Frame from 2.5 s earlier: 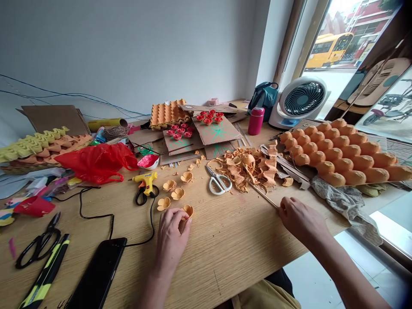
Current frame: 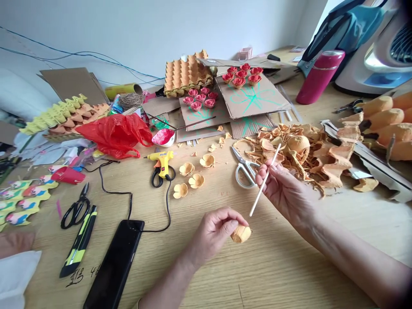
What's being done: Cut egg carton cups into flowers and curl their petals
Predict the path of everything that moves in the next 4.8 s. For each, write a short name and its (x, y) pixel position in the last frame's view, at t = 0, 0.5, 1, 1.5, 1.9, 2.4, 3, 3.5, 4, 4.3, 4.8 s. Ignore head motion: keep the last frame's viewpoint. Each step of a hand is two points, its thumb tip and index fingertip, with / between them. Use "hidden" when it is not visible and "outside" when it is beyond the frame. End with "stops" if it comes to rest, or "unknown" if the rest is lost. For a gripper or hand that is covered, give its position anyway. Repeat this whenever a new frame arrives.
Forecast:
thin wooden stick: (265, 180) (264, 179) (249, 174) (258, 192) (254, 195) (260, 194) (265, 198) (270, 203) (275, 212) (279, 208) (283, 206)
orange egg carton flower: (241, 233) (231, 234) (208, 216) (209, 214) (204, 210) (212, 203) (218, 202) (225, 209) (230, 212) (229, 207) (227, 205)
left hand: (241, 220)/(245, 228) (239, 216)/(237, 232) (224, 210)/(220, 221) (220, 208)/(221, 217) (214, 203)/(215, 214) (214, 206)/(217, 199) (219, 212)/(223, 217) (223, 215)/(229, 208) (232, 220)/(235, 195) (233, 217)/(230, 195) (230, 217)/(227, 195)
right hand: (270, 166)/(269, 163) (269, 171)/(268, 171) (265, 175)/(259, 184) (245, 199)/(241, 199) (247, 198)/(241, 199) (250, 194)/(247, 199) (249, 196)/(244, 199) (246, 203)/(244, 210) (243, 205)/(235, 206) (246, 201)/(238, 201) (249, 197)/(242, 198)

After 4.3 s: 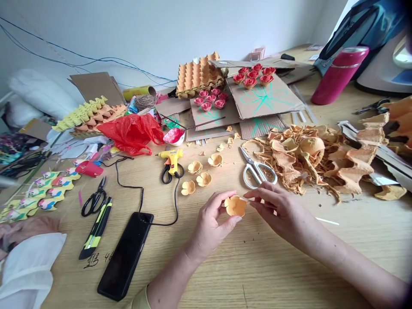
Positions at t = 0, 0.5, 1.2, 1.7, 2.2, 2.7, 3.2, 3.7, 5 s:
thin wooden stick: (288, 210) (292, 208) (274, 210) (258, 180) (236, 178) (263, 192) (276, 200) (232, 180) (275, 219)
orange egg carton flower: (236, 206) (234, 205) (235, 204) (224, 173) (215, 160) stops
orange egg carton flower: (188, 188) (188, 188) (188, 188) (188, 188) (188, 188) (191, 188) (184, 189) (182, 188) (232, 216)
orange egg carton flower: (203, 179) (203, 179) (203, 179) (203, 179) (203, 179) (203, 179) (203, 179) (203, 177) (213, 192)
left hand: (239, 216)/(237, 194) (236, 216)/(234, 194) (241, 216)/(234, 196) (239, 221)/(240, 223) (241, 220)/(236, 225) (196, 194)/(193, 192) (187, 189)/(187, 193) (179, 178)/(181, 183) (240, 222)/(240, 204)
right hand: (253, 201)/(245, 201) (256, 198)/(249, 198) (248, 213)/(236, 210) (231, 181)/(226, 182) (213, 185)/(212, 188) (230, 193)/(228, 184) (241, 198)/(237, 195) (208, 183)/(207, 185) (242, 211)/(238, 214)

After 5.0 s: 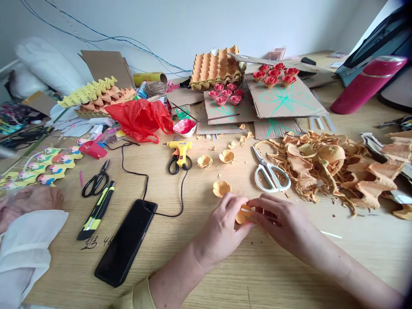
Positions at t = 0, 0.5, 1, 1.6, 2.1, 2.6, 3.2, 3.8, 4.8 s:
thin wooden stick: (290, 222) (294, 215) (288, 209) (292, 214) (294, 214) (296, 214) (295, 210) stops
orange egg carton flower: (243, 215) (247, 205) (242, 205) (238, 209) stops
left hand: (250, 221)/(252, 203) (251, 211)/(253, 198) (247, 207)/(248, 196) (245, 214)/(249, 202) (242, 208)/(247, 202) (244, 208)/(248, 203) (238, 207)/(244, 204) (237, 205)/(242, 208) (238, 206)/(245, 206)
right hand: (253, 210)/(248, 213) (261, 205)/(251, 206) (256, 204)/(243, 203) (255, 208)/(247, 213) (253, 209)/(246, 216) (254, 209)/(250, 216) (254, 206)/(247, 210) (254, 206)/(248, 210) (252, 206)/(251, 211)

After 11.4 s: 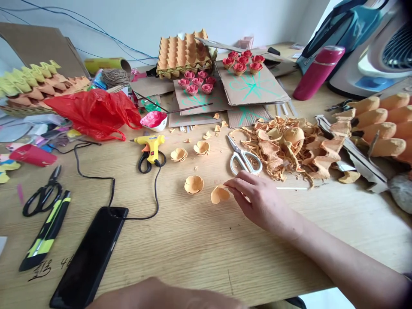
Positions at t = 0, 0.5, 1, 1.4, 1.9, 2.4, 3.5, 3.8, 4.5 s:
thin wooden stick: (265, 187) (269, 189) (287, 186) (288, 186) (288, 189) (290, 189) (291, 188) stops
orange egg carton flower: (220, 194) (223, 201) (239, 201) (240, 196) (234, 190) (236, 192) (238, 199) stops
right hand: (232, 189)/(225, 188) (236, 193)/(230, 197) (251, 194)/(245, 199) (254, 192)/(247, 195) (254, 191)/(252, 197) (254, 190)/(241, 187) (256, 193)/(246, 198) (254, 192)/(246, 194) (256, 190)/(249, 194)

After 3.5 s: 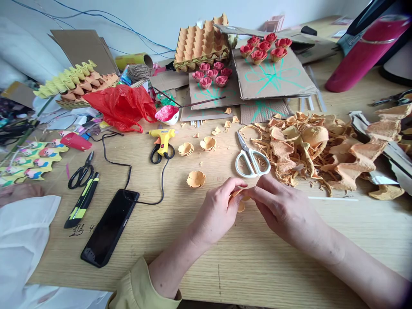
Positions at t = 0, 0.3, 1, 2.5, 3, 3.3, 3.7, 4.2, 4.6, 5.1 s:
orange egg carton flower: (238, 199) (237, 197) (237, 197) (239, 198) (237, 196) (238, 196) (238, 196) (238, 195) (237, 195) (232, 187)
left hand: (240, 195)/(248, 189) (240, 193)/(246, 182) (239, 192)/(247, 183) (247, 194)/(246, 199) (245, 191)/(245, 195) (245, 191)/(245, 194) (244, 192)/(243, 194) (245, 190)/(243, 191) (246, 192)/(244, 192) (234, 188)/(240, 179)
right hand: (257, 196)/(247, 199) (255, 195)/(247, 196) (257, 193)/(250, 196) (256, 193)/(254, 199) (254, 193)/(250, 197) (256, 193)/(248, 194) (255, 192)/(247, 194) (255, 193)/(247, 192) (255, 192)/(248, 194) (254, 192)/(245, 189)

